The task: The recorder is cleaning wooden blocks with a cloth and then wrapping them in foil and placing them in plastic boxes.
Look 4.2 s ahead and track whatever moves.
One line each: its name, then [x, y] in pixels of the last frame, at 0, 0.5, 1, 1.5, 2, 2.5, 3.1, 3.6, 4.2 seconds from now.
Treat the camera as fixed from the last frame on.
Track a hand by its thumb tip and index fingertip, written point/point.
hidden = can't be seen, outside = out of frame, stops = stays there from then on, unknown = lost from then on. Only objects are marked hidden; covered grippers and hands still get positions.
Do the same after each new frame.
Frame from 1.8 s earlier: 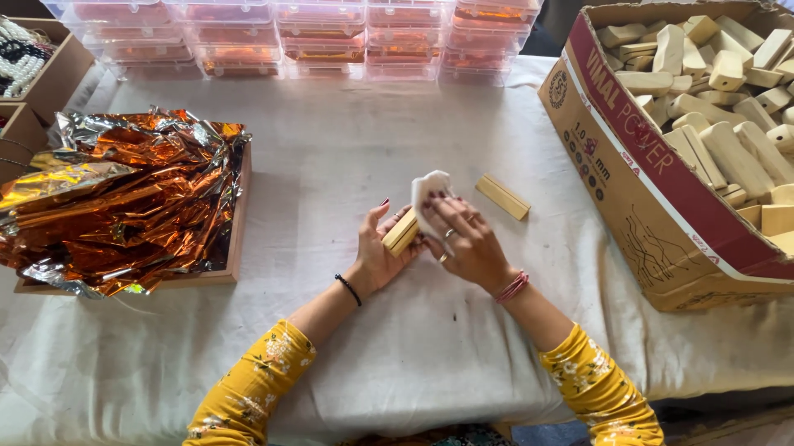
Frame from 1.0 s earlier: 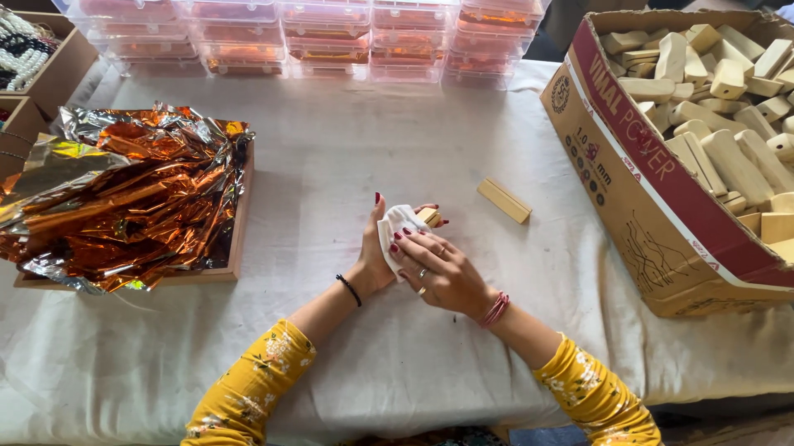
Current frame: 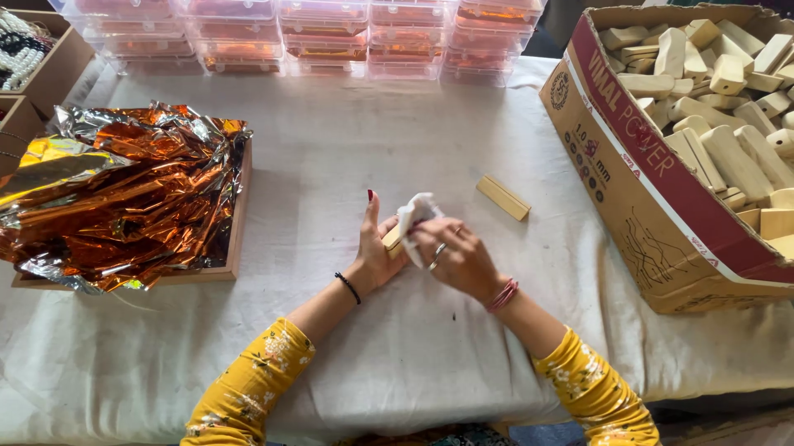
white cleaning cloth: [416, 217] [426, 213] [431, 213] [436, 213] [426, 209] [409, 224] [423, 221] [428, 209] [419, 198]
pale wooden block: [402, 233] [402, 232] [405, 232] [409, 234] [408, 235] [412, 236] [418, 237] [427, 239] [415, 242]
left hand: [368, 194]/[424, 210] [368, 194]/[423, 203] [370, 194]/[424, 205] [377, 197]/[427, 209] [376, 197]/[425, 211] [387, 199]/[430, 216] [418, 216]/[411, 192] [436, 239]/[426, 217] [412, 216]/[427, 216]
right hand: [416, 245]/[413, 233] [427, 236]/[424, 227] [439, 226]/[436, 220] [440, 226]/[441, 213] [439, 228]/[431, 208] [415, 259]/[411, 235] [435, 230]/[425, 215] [444, 211]/[436, 208] [437, 227]/[427, 201]

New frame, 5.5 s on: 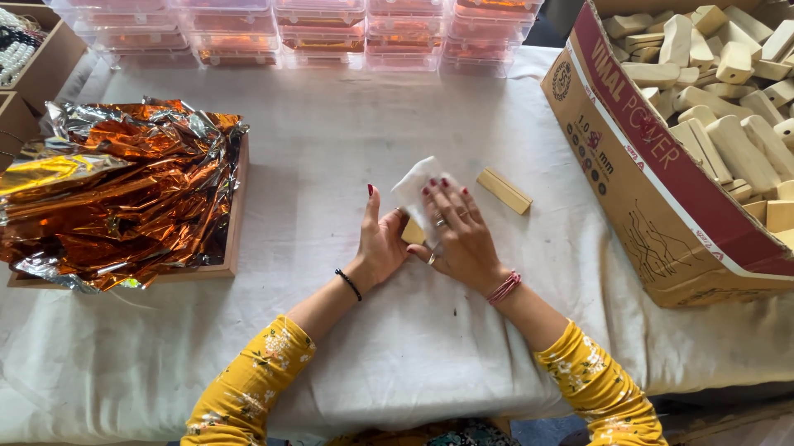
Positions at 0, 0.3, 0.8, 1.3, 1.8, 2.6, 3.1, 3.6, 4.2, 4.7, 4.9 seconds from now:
white cleaning cloth: [419, 188] [405, 230] [445, 213] [508, 193] [536, 194] [583, 196] stops
pale wooden block: [416, 225] [423, 204] [435, 206] [493, 194] stops
orange and silver foil sheet: hidden hidden hidden hidden hidden hidden hidden [219, 220] [395, 231] [420, 231] [419, 225]
left hand: [367, 188]/[427, 199] [366, 188]/[424, 192] [391, 201]/[427, 189] [407, 209]/[436, 196] [409, 206]/[434, 195] [382, 208]/[374, 170] [201, 268]/[186, 251] [215, 252]/[219, 240] [449, 286]/[457, 269] [438, 257]/[426, 220] [446, 264]/[408, 201]
right hand: [409, 244]/[427, 191] [420, 248]/[409, 234] [431, 219]/[442, 208] [497, 193]/[506, 187] [544, 183]/[576, 157] [493, 197]/[515, 169] [495, 201]/[516, 172] [494, 201]/[516, 171] [480, 199]/[504, 167] [434, 231]/[443, 199] [442, 219]/[461, 182]

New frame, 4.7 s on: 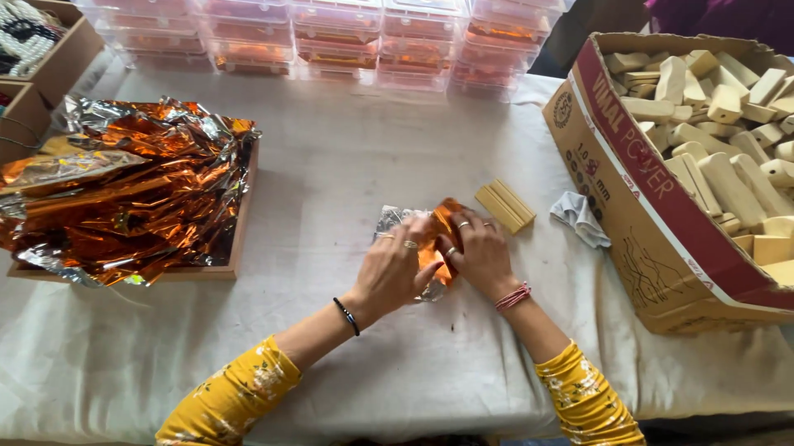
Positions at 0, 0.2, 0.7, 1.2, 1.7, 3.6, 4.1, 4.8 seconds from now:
orange and silver foil sheet: [424, 245] [423, 239] [400, 228] [383, 238] [392, 260] [403, 234] [413, 243] [410, 239]
left hand: [441, 271]/[431, 234] [448, 279]/[414, 215] [402, 222]/[373, 174] [386, 206]/[387, 203] [422, 272]/[388, 213] [422, 269]/[435, 234] [444, 289]/[441, 235] [432, 277]/[441, 233]
right hand: [437, 246]/[447, 215] [445, 234]/[465, 199] [455, 240]/[456, 231] [429, 292]/[421, 267] [498, 217]/[520, 192] unknown

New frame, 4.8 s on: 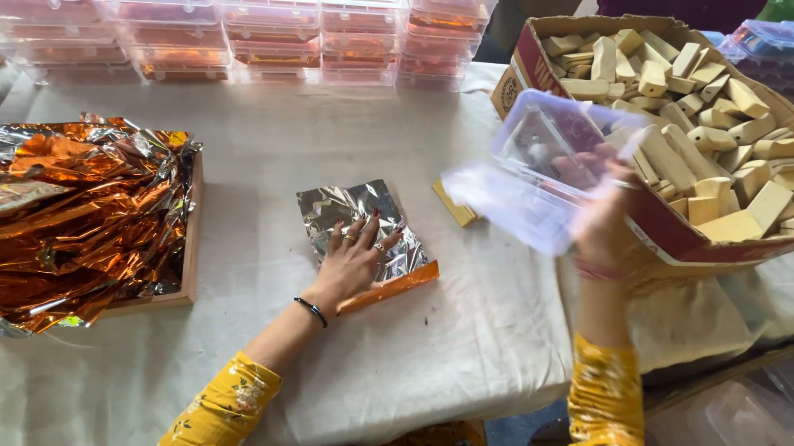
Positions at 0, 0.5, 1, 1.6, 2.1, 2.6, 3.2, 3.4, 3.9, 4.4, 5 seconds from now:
pale wooden block: [454, 204] [454, 204] [452, 209] [393, 237] [380, 244] [377, 249] [372, 249] [375, 249] stops
pale wooden block: hidden hidden [465, 201] [403, 228] [396, 232] [394, 235] [392, 240] stops
clear hinged plastic box: [546, 171] [442, 156] [428, 151] stops
left hand: [393, 276]/[398, 232] [385, 267]/[396, 231] [405, 292]/[381, 251] [398, 275]/[378, 225] [372, 238]/[369, 209] [368, 229]/[356, 220] [365, 228]/[365, 216] [371, 232]/[367, 213] [373, 234]/[367, 210] [371, 234]/[367, 214] [367, 228]/[362, 213]
right hand: [618, 167]/[604, 151] [463, 187]/[482, 175] [453, 225]/[474, 192] [403, 243]/[392, 218] [396, 240]/[387, 220] [387, 251]/[385, 220] [391, 241]/[383, 224] [388, 244]/[383, 223] [388, 246]/[382, 226] [385, 249]/[380, 227] [381, 266]/[383, 224]

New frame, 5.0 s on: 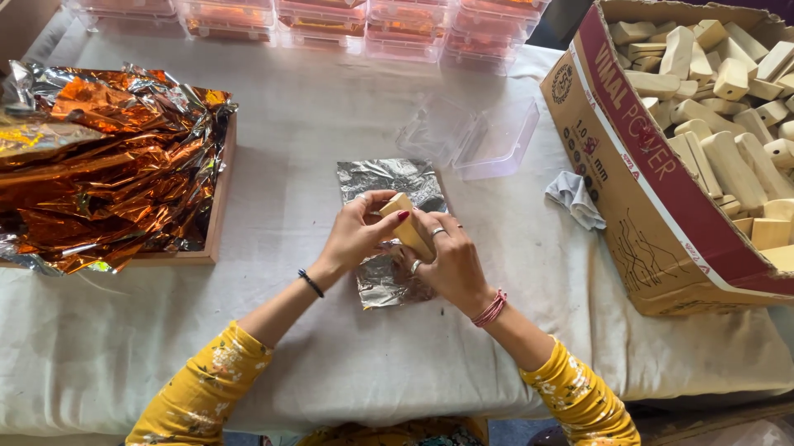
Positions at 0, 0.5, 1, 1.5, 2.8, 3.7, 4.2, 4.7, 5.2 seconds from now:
pale wooden block: [407, 228] [408, 252] [409, 262] [411, 257] hidden hidden hidden hidden hidden
pale wooden block: [417, 223] [406, 236] [406, 248] [409, 245] [409, 239] hidden hidden hidden hidden
orange and silver foil sheet: [395, 230] [398, 222] [400, 221] [403, 216] [406, 212] [403, 218] [399, 221] [400, 222] [412, 222]
left hand: [397, 210]/[394, 195] [375, 218]/[387, 197] [388, 222]/[385, 191] [397, 298]/[396, 261] [393, 246]/[390, 239] [389, 239]/[388, 233] [387, 235]/[386, 232] [393, 253]/[391, 227] [401, 268]/[405, 237]
right hand: [407, 251]/[414, 208] [422, 259]/[405, 229] [424, 271]/[404, 245] [428, 267]/[412, 240] [435, 252]/[425, 239] [424, 256]/[419, 242] [422, 270]/[411, 242] stops

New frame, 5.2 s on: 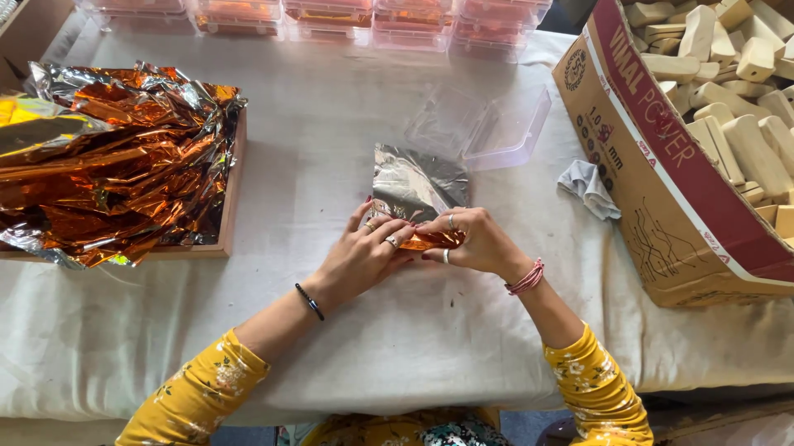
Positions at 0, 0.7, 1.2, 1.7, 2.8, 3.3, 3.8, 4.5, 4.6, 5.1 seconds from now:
left hand: [408, 258]/[412, 227] [396, 202]/[415, 196] [382, 217]/[403, 212] [381, 208]/[399, 215] [396, 230]/[403, 205] [402, 252]/[410, 215] [402, 245]/[403, 215] [395, 224]/[406, 201] [399, 228]/[407, 200] [401, 229]/[398, 218]
right hand: [427, 256]/[419, 230] [430, 256]/[424, 234] [435, 260]/[425, 243] [432, 250]/[423, 238] [432, 230]/[430, 228] [438, 225]/[435, 212] [423, 250]/[420, 221] [425, 251]/[422, 226] [427, 246]/[423, 224] [427, 238]/[423, 214]

